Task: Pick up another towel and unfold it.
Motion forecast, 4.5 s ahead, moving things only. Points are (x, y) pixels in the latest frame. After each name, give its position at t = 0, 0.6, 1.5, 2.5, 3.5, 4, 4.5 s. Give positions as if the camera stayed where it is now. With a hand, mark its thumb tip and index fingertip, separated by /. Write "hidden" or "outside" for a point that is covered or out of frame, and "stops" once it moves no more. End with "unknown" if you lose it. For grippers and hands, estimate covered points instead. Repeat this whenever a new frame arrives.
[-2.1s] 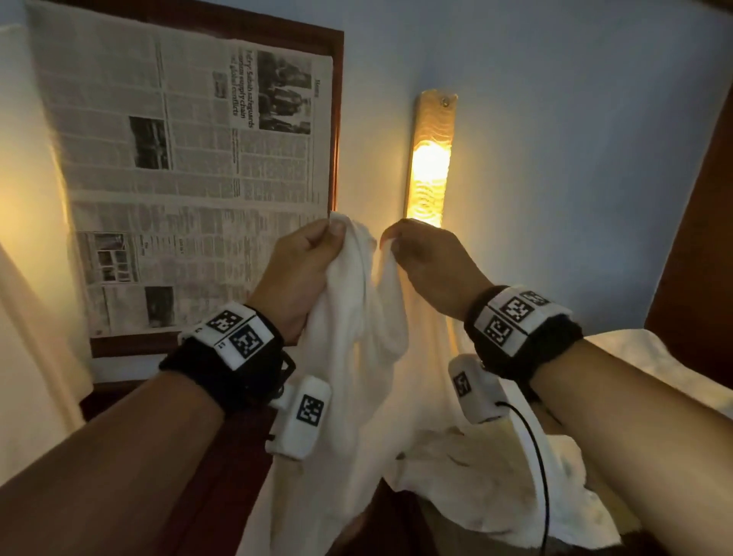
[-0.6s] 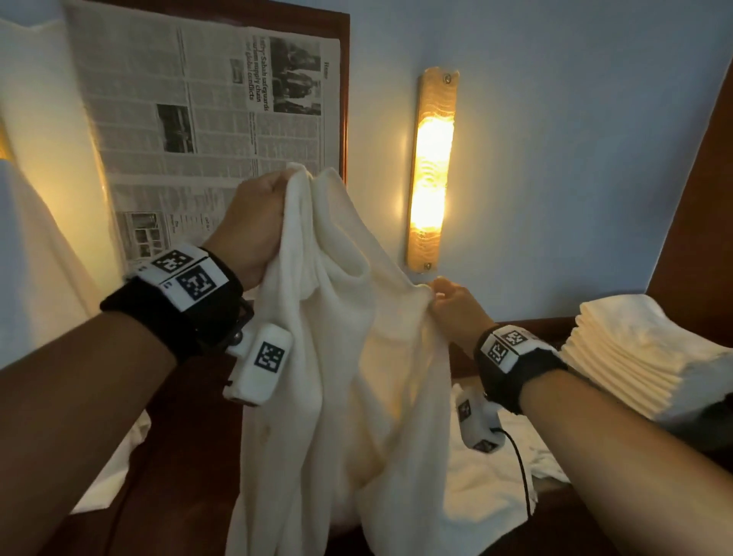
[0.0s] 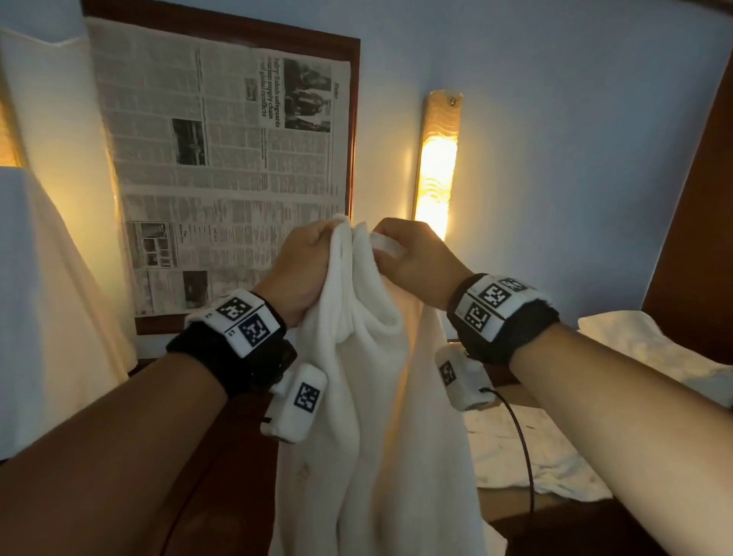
white towel: (372, 407) (332, 396) (385, 433) (374, 410) (443, 260) (390, 279) (343, 340)
left hand: (351, 220)/(366, 247) (328, 205)/(336, 231) (363, 254)/(377, 277) (374, 229)/(382, 250) (424, 79)/(431, 85) (383, 116)/(378, 154) (347, 193)/(359, 198)
right hand: (363, 248)/(371, 252) (436, 341)/(432, 346) (380, 272)/(402, 284) (465, 267)/(458, 267) (438, 72)/(440, 70) (382, 106)/(384, 117) (358, 185)/(365, 193)

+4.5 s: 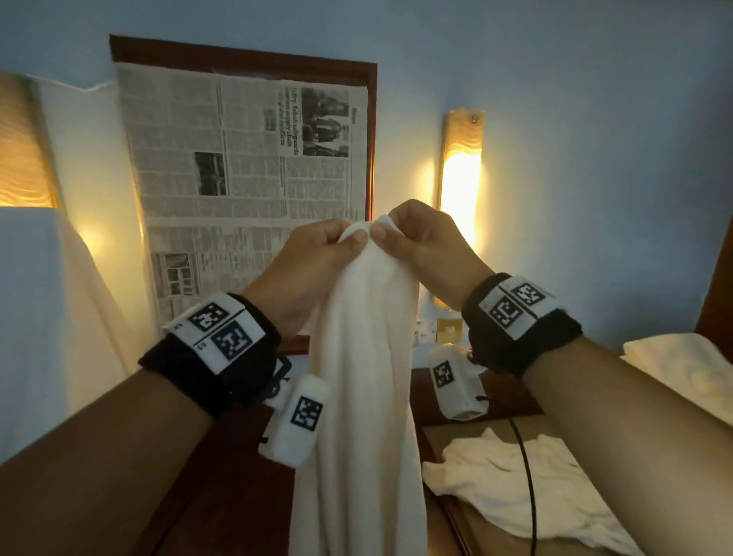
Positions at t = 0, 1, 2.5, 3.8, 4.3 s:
white towel: (361, 395) (338, 504) (380, 500) (354, 514) (377, 521)
left hand: (363, 232)/(376, 237) (336, 253)/(331, 283) (399, 278)/(400, 282) (310, 254)/(306, 258) (402, 330)/(401, 331)
right hand: (375, 224)/(383, 230) (370, 413)/(379, 425) (402, 338)/(402, 343) outside (414, 335)/(401, 327)

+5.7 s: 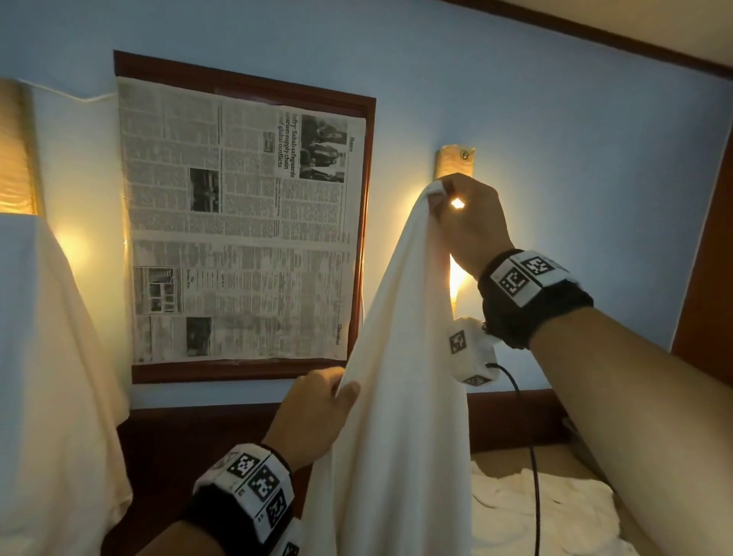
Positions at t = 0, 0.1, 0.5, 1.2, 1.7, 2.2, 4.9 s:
white towel: (401, 407) (393, 410) (347, 492) (315, 417) (286, 447) (282, 520) hidden
left hand: (359, 376)/(360, 395) (342, 376)/(342, 400) (345, 326)/(328, 353) (204, 467)/(196, 484) (89, 373)/(89, 371) (93, 298)/(113, 309) unknown
right hand: (439, 190)/(425, 194) (443, 197)/(431, 199) (351, 362)/(342, 349) (329, 250)/(324, 244) (378, 281)/(377, 283) (403, 333)/(407, 336) unknown

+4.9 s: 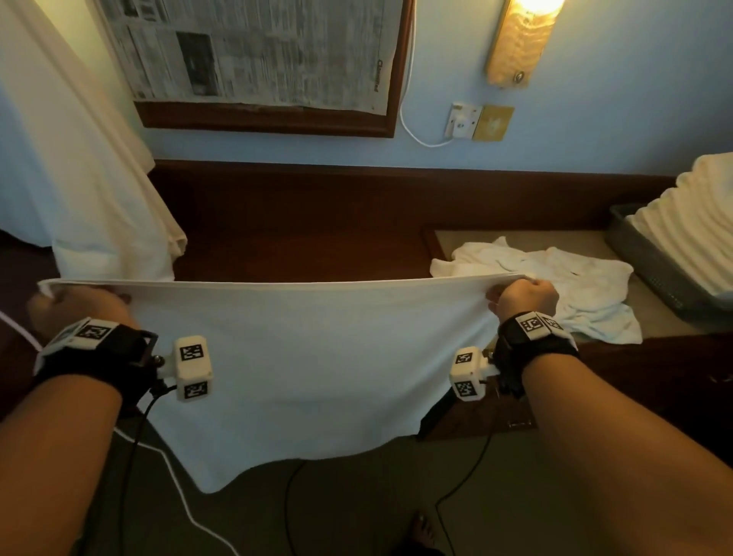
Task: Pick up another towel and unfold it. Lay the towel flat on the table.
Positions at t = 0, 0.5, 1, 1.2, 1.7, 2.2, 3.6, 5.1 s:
white towel: hidden hidden (311, 286) (315, 316) (313, 305) (312, 306) (314, 298) (303, 293)

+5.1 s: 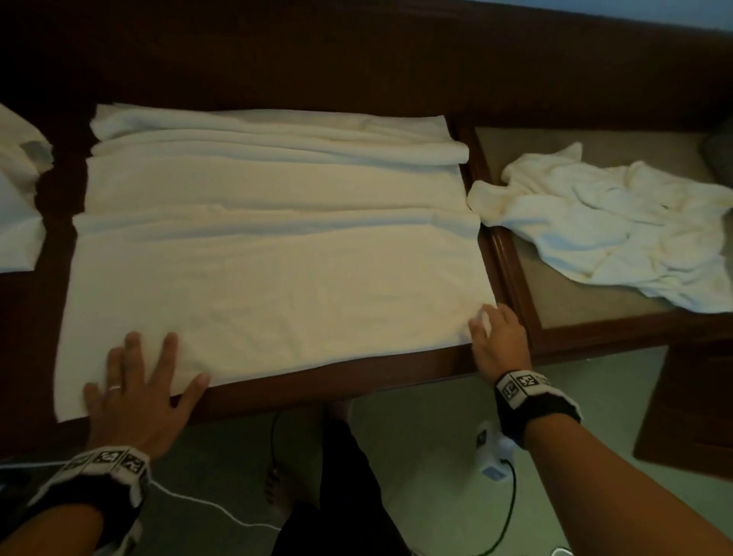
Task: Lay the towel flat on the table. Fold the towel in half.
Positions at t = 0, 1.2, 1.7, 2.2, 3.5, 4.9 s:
white towel: (278, 252) (285, 257) (287, 266) (291, 295) (290, 235) (276, 265)
left hand: (201, 378)/(164, 334) (200, 455)/(198, 365) (138, 461)/(171, 391) (112, 461)/(135, 446) (219, 314)/(195, 275) (230, 323)/(200, 279)
right hand: (472, 322)/(482, 308) (404, 399)/(403, 327) (448, 367)/(427, 345) (482, 375)/(469, 378) (360, 284)/(363, 249) (369, 301)/(380, 260)

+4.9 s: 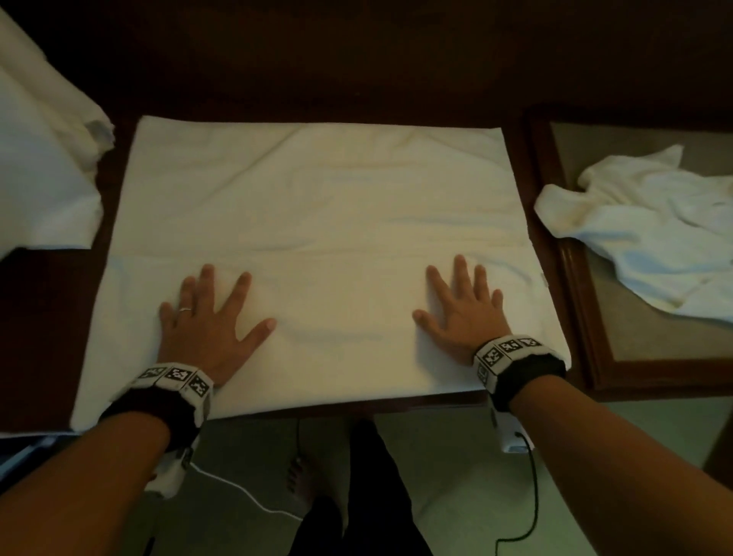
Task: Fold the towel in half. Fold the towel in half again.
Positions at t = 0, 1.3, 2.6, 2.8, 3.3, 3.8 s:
white towel: (321, 264) (334, 273) (324, 328) (323, 329) (330, 254) (327, 259)
left hand: (270, 322)/(243, 272) (250, 180)/(247, 146) (214, 407)/(203, 366) (230, 427)/(262, 355) (266, 295)/(280, 253) (281, 314)/(289, 301)
right hand: (417, 311)/(432, 267) (454, 182)/(444, 156) (504, 378)/(507, 352) (485, 401)/(470, 348) (483, 293)/(456, 257) (512, 314)/(505, 299)

